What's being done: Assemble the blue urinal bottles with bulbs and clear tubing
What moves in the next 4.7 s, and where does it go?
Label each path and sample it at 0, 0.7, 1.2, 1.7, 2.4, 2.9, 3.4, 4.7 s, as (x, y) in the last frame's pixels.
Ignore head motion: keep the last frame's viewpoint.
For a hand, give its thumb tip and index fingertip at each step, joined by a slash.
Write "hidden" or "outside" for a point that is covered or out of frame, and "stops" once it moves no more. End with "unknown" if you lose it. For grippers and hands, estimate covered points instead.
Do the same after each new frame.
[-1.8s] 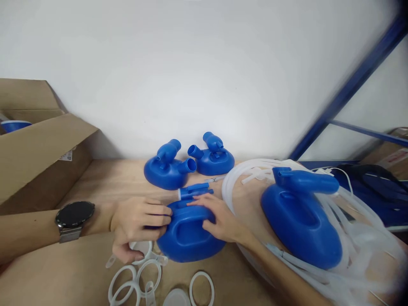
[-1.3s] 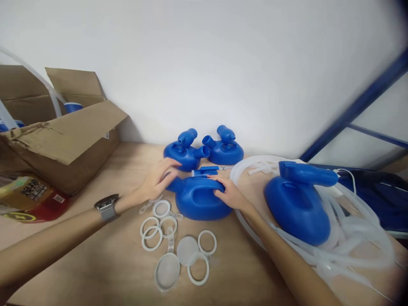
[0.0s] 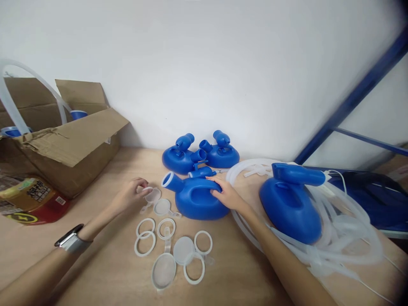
blue bulb with handle: (202, 173) (200, 173) (205, 171) (206, 166) (186, 171) (185, 176) (183, 178) (187, 168)
clear lid with strap: (152, 195) (154, 194) (158, 178) (180, 158) (159, 150) hidden hidden hidden
white plastic ring: (146, 191) (143, 198) (141, 203) stops
left hand: (152, 186)/(146, 189) (151, 202)/(160, 191) (162, 172)/(160, 175) (178, 154)/(172, 155) (153, 176)/(174, 150) (155, 211)/(171, 159) (180, 221)/(192, 190) (172, 150)/(180, 156)
right hand: (211, 189)/(203, 179) (210, 172)/(205, 172) (206, 178)/(207, 165) (210, 179)/(215, 155) (189, 192)/(186, 167) (185, 198)/(183, 169) unknown

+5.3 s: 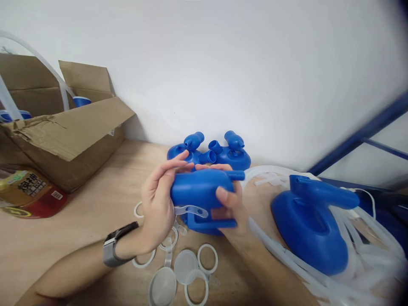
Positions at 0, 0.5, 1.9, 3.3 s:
blue bulb with handle: (201, 190) (211, 176) (214, 177) (219, 178)
clear lid with strap: (175, 204) hidden hidden (193, 171)
left hand: (176, 166)/(188, 166) (211, 193)/(217, 191) (201, 184)/(207, 187) (202, 191)/(208, 194)

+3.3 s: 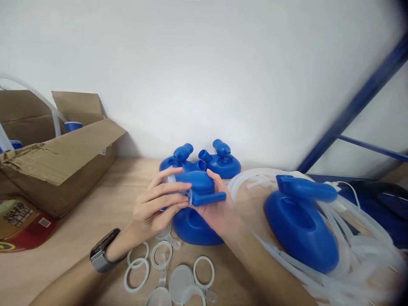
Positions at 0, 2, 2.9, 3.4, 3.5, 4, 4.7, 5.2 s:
blue urinal bottle: (196, 228) (200, 220) (221, 223) stops
blue bulb with handle: (196, 186) (151, 195) (156, 191) stops
clear tube with cap: (237, 179) (237, 179) (245, 198) (255, 178) (267, 168) (257, 117) (298, 111) (223, 164)
clear lid with strap: (173, 183) hidden (142, 192) stops
left hand: (184, 201)/(189, 203) (155, 196)/(163, 188) (167, 293)/(191, 280) (212, 261)/(224, 240) (233, 191)/(235, 183) (215, 100)/(213, 119) (239, 246)/(280, 261) (234, 279)/(248, 288)
right hand: (204, 170)/(189, 172) (203, 209)/(199, 201) (241, 234)/(237, 207) (257, 197)/(248, 181) (264, 192)/(252, 166) (282, 274)/(255, 219) (313, 166)/(296, 151) (217, 204)/(206, 186)

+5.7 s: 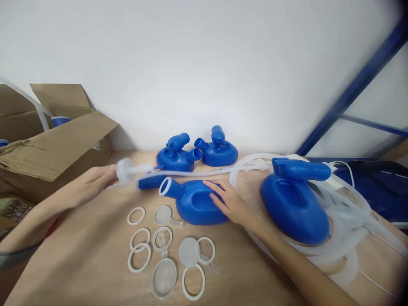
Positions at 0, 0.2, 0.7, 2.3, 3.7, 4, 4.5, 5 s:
clear tube with cap: (178, 173) (163, 171) (178, 175) hidden (192, 176) (200, 175) stops
left hand: (118, 167)/(124, 181) (141, 186)/(154, 176) (146, 190)/(155, 179) unknown

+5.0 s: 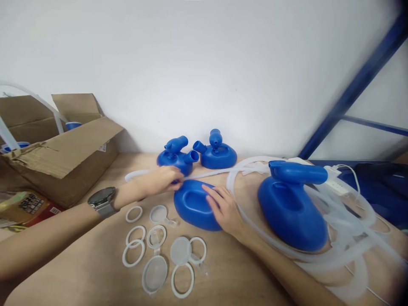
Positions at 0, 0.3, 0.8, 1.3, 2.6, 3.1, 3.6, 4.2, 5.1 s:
blue urinal bottle: (198, 205) (199, 207) (199, 205) (196, 201) (202, 196) stops
blue bulb with handle: (139, 186) (139, 186) (139, 186) (139, 186) (133, 186) (118, 180) (140, 169) (157, 168) (162, 167)
clear tube with cap: (199, 176) (200, 176) (199, 176) (195, 177) (216, 176) (234, 166) (284, 138) (271, 132) (255, 117)
clear lid with strap: hidden hidden (131, 191) (131, 191) hidden hidden (101, 182) (127, 169) (128, 169)

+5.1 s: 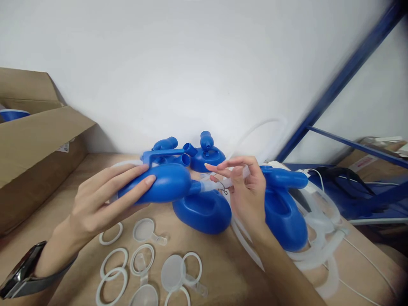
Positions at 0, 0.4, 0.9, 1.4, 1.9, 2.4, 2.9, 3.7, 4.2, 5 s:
blue bulb with handle: (159, 184) (160, 187) (165, 216) (160, 220) (161, 211) (164, 219) (150, 188) (157, 198) (159, 199) (159, 191)
clear tube with cap: (271, 128) (285, 145) (242, 147) (221, 148) (227, 142) (215, 143) (221, 122) (231, 129) (231, 127) (253, 150)
clear lid with strap: (115, 197) (123, 204) (132, 218) hidden hidden hidden (100, 209) (109, 216) (109, 219) hidden
left hand: (145, 192)/(154, 179) (152, 199)/(157, 169) (161, 233)/(167, 194) (158, 232)/(174, 196) (166, 221)/(174, 183) (173, 227)/(176, 197) (160, 201)/(157, 170) (160, 207)/(162, 174) (162, 208)/(165, 176) (157, 201)/(165, 177)
right hand: (235, 161)/(228, 161) (206, 194)/(201, 176) (204, 215)/(212, 209) (187, 225)/(199, 224) (203, 210)/(196, 201) (203, 213)/(194, 202) (216, 171)/(202, 166) (220, 177)/(204, 173) (210, 183)/(201, 185) (198, 194)/(197, 202)

